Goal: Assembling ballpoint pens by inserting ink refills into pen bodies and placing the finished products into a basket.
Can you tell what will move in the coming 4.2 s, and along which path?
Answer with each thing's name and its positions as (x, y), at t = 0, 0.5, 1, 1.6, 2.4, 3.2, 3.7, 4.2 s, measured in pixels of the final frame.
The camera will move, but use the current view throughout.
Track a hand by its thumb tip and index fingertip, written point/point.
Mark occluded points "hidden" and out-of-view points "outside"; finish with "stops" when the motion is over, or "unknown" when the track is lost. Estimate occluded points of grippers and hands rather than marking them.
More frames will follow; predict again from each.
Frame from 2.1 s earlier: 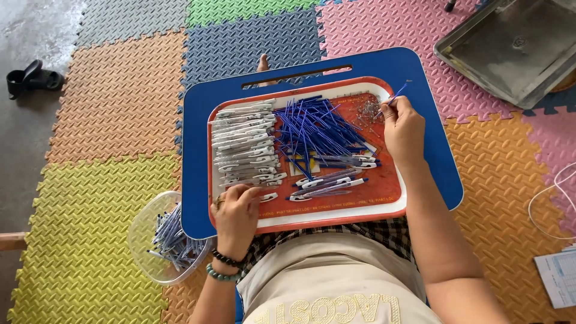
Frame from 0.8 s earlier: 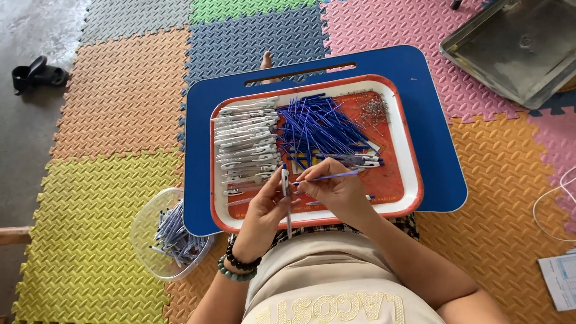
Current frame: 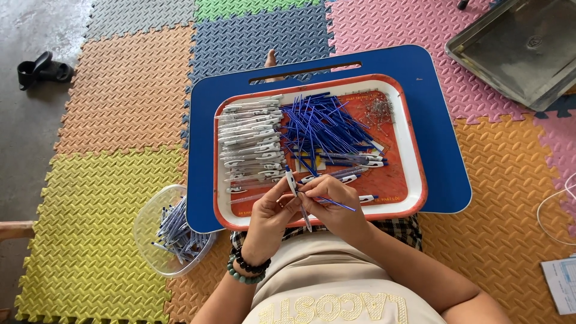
thin blue ink refill: (331, 202) (327, 223) (343, 138) (326, 154) (306, 173) (401, 90) (391, 112) (360, 152)
clear pen with white clip: (298, 196) (297, 197) (299, 204) (303, 218) (273, 214) (248, 187) stops
clear pen with white clip: (349, 200) (349, 200) (349, 200) (349, 200) (349, 200) (349, 200) (350, 200) (310, 179)
blue refill with plunger: hidden hidden (296, 170) (316, 159) hidden hidden hidden hidden
left hand: (298, 201)/(293, 174) (298, 200)/(290, 173) (298, 203)/(294, 180) (303, 218)/(305, 193) (275, 195)/(283, 191) (248, 191)/(241, 190) (347, 204)/(353, 198) (304, 190)/(306, 174)
right hand: (299, 199)/(308, 198) (300, 203)/(297, 202) (312, 153)/(332, 124) (328, 132)/(319, 137) (306, 172)/(295, 177) (392, 94)/(384, 101) (378, 115)/(376, 117) (340, 156)/(346, 153)

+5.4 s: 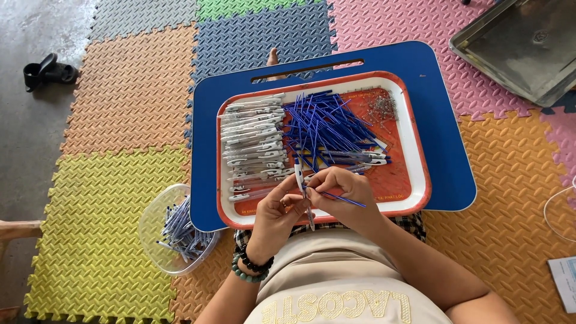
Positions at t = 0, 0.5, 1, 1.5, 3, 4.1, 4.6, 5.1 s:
thin blue ink refill: (338, 198) (331, 210) (336, 157) (359, 123) (324, 165) (364, 97) (371, 119) (363, 145)
clear pen with white clip: (304, 193) (306, 192) (310, 205) (296, 211) (254, 212) (252, 199) stops
clear pen with white clip: (334, 181) (334, 181) (334, 181) (334, 181) (334, 181) (334, 181) (332, 189) (298, 194)
left hand: (305, 202)/(296, 172) (305, 199)/(297, 171) (307, 208)/(304, 181) (295, 215)/(295, 186) (261, 190)/(271, 187) (311, 190)/(311, 187) (333, 193)/(333, 185) (296, 191)/(293, 172)
right hand: (308, 195)/(318, 196) (309, 194)/(318, 198) (306, 163)/(308, 168) (331, 123)/(331, 129) (316, 157)/(309, 162) (354, 112)/(355, 112) (368, 138)/(370, 135) (342, 160)/(337, 166)

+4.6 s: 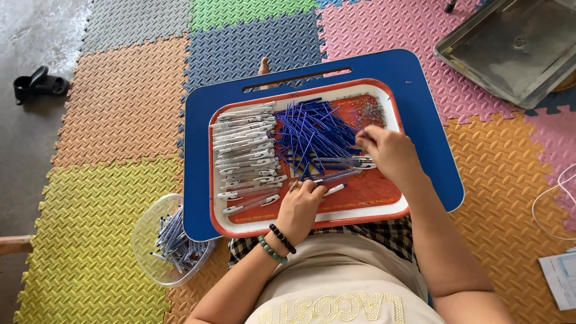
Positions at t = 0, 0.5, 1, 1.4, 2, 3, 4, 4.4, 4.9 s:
thin blue ink refill: (359, 124) (350, 149) (328, 188) (330, 206) (324, 224) hidden (299, 180) (303, 179) (381, 108)
clear pen with white clip: (323, 193) (289, 200) (295, 206) (294, 205) (294, 204) (299, 225) (270, 219) (259, 224) (235, 189)
blue refill with plunger: hidden hidden hidden hidden (287, 171) (304, 168) hidden hidden hidden
left hand: (324, 198)/(324, 190) (287, 197)/(284, 178) (299, 211)/(288, 183) (299, 209)/(288, 182) (298, 206)/(287, 180) (305, 226)/(302, 201) (271, 202)/(281, 198) (261, 206)/(276, 205) (235, 190)/(233, 181)
right hand: (356, 142)/(358, 139) (330, 165)/(326, 171) (299, 196)/(295, 191) (295, 208)/(301, 202) (296, 206)/(300, 209) (315, 138)/(308, 144) (308, 171)/(297, 172) (309, 175)/(303, 177) (387, 103)/(387, 103)

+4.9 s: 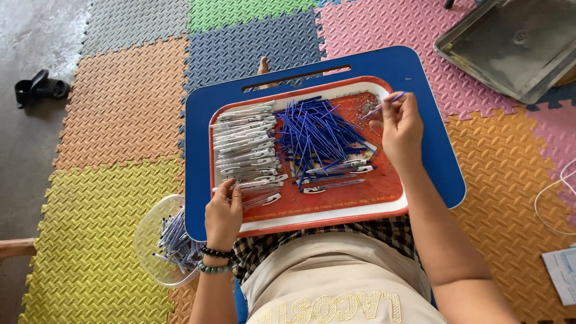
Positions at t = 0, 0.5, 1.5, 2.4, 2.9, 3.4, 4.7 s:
thin blue ink refill: (383, 105) (397, 98) (413, 121) (324, 194) (328, 204) (330, 222) (339, 124)
clear pen with white clip: (337, 166) (337, 166) (343, 161) (296, 211) (295, 209) (296, 207) (289, 233)
blue refill with plunger: hidden hidden hidden hidden (287, 175) (288, 170) (310, 169)
left hand: (238, 188)/(235, 179) (280, 184)/(275, 169) (342, 166)/(345, 160) (294, 214)/(295, 187) (294, 213)/(294, 184) (293, 210)/(290, 182) (288, 232)/(296, 191)
right hand: (388, 101)/(388, 100) (401, 95)/(400, 93) (395, 122)/(396, 125) (301, 206)/(303, 197) (301, 211)/(306, 204) (299, 212)/(306, 207) (321, 134)/(316, 140)

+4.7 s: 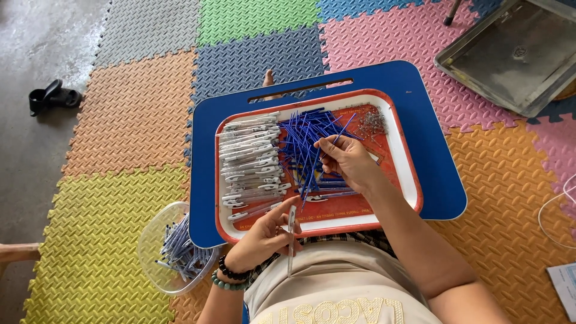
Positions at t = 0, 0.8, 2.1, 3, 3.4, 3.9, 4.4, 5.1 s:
thin blue ink refill: (340, 132) hidden (387, 114) (356, 209) (332, 183) (330, 196) (336, 205) (333, 222)
clear pen with white clip: (291, 238) (279, 230) (244, 196) stops
clear pen with white clip: (344, 183) (344, 183) (344, 183) (309, 207) (298, 219) (297, 216) (300, 216) (302, 212)
left hand: (289, 237)/(298, 197) (281, 203)/(280, 195) (262, 194)/(262, 188) (313, 214)/(317, 197) (300, 219)/(304, 196) (296, 217)/(298, 193) (299, 219)/(299, 194) (302, 214)/(303, 193)
right hand: (323, 142)/(318, 148) (312, 159)/(323, 130) (381, 122)/(380, 117) (331, 203)/(331, 198) (316, 201)/(315, 189) (310, 210)/(314, 202) (306, 217)/(310, 207) (304, 215)/(308, 212)

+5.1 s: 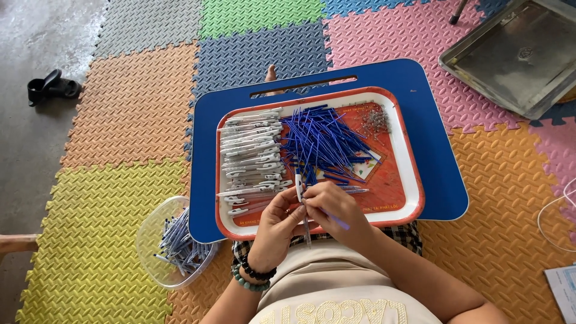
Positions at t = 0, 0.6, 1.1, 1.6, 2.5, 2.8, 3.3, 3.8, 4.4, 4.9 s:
thin blue ink refill: (334, 219) (340, 166) (338, 164) (343, 154) (328, 164) (330, 148) (330, 134) (303, 170) (300, 187) (320, 180)
clear pen with white clip: (303, 208) (303, 217) (300, 217) (300, 217) (298, 217) (298, 222) (290, 225) (285, 219) (267, 215) (237, 179)
blue refill with plunger: hidden (307, 182) (308, 181) (310, 178) (307, 180) (312, 174) (309, 161) hidden hidden hidden
left hand: (303, 210)/(304, 189) (302, 218)/(308, 197) (300, 216)/(307, 196) (300, 218)/(305, 197) (299, 217)/(305, 197) (300, 223)/(307, 200) (291, 225)/(295, 192) (287, 209)/(290, 185) (269, 200)/(279, 204) (235, 185)/(237, 172)
right hand: (306, 211)/(309, 208) (307, 176)/(309, 180) (307, 178)/(306, 180) (311, 166)/(312, 170) (307, 170)/(304, 177) (315, 149)/(325, 158) (316, 128)/(332, 142) (299, 180)/(292, 188) (301, 181)/(295, 188) (331, 161)/(324, 167)

